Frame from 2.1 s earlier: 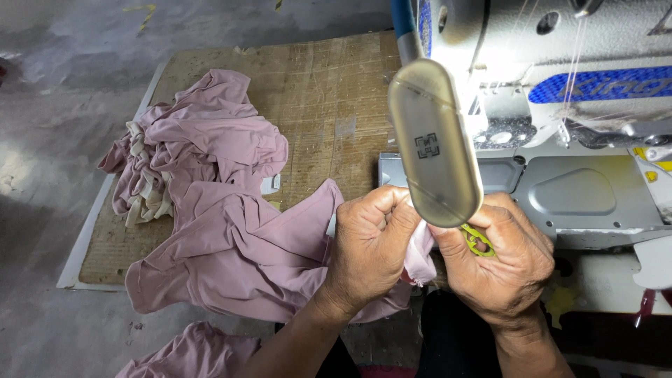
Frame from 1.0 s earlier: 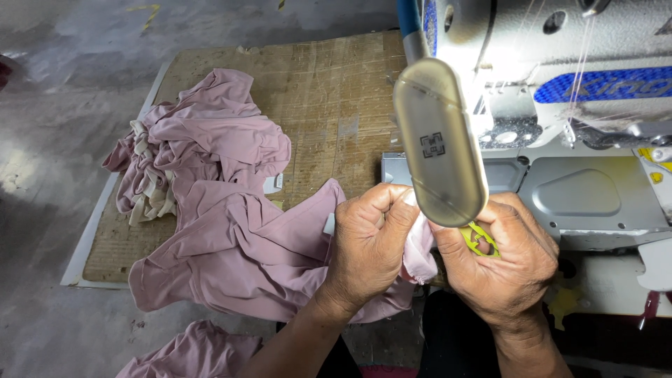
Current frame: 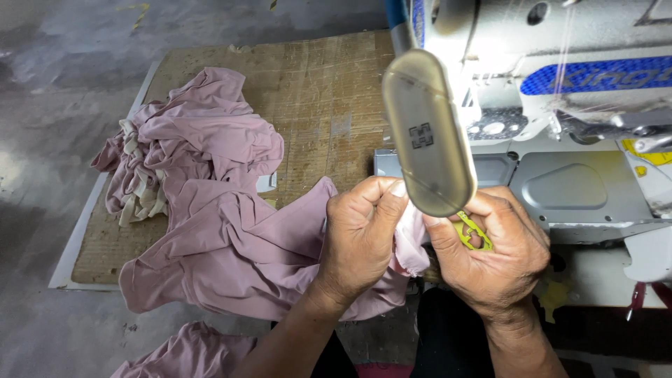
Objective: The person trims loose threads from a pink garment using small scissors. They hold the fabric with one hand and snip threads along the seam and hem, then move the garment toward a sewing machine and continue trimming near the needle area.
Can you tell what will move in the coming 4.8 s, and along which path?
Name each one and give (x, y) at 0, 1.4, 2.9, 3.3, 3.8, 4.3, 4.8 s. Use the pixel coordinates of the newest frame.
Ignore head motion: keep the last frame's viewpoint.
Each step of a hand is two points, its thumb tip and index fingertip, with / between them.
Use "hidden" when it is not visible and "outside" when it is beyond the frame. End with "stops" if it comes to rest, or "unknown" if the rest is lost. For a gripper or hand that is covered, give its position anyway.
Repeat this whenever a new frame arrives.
left hand: (403, 188)/(414, 201) (412, 195)/(420, 205) (409, 193)/(416, 206) (405, 190)/(413, 202) (405, 192)/(414, 204) (410, 195)/(414, 216) (412, 182)/(417, 202)
right hand: (434, 208)/(452, 202) (437, 208)/(455, 206) (431, 205)/(452, 204) (429, 206)/(449, 204) (429, 204)/(450, 199) (432, 209)/(453, 214) (445, 230)/(469, 214)

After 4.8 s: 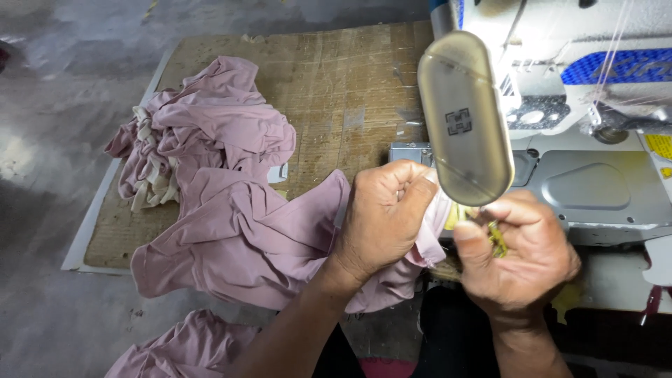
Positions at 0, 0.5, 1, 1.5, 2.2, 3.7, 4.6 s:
pink garment: (279, 242) (277, 245) (277, 250) (270, 255) (268, 258) (272, 261) (265, 270)
small yellow thread scissors: (492, 234) (482, 231) (491, 229) (503, 278) (482, 272) hidden (473, 299)
left hand: (429, 175)/(434, 196) (431, 198)/(441, 208) (414, 214)/(413, 236) (429, 230)/(435, 243) (431, 238)/(439, 248) (408, 239)/(413, 266) (412, 259)/(421, 273)
right hand: (461, 224)/(487, 209) (436, 227)/(471, 190) (453, 207)/(462, 208) (470, 256)/(486, 232) (454, 250)/(470, 235) (536, 237)/(544, 213) (435, 275)/(454, 261)

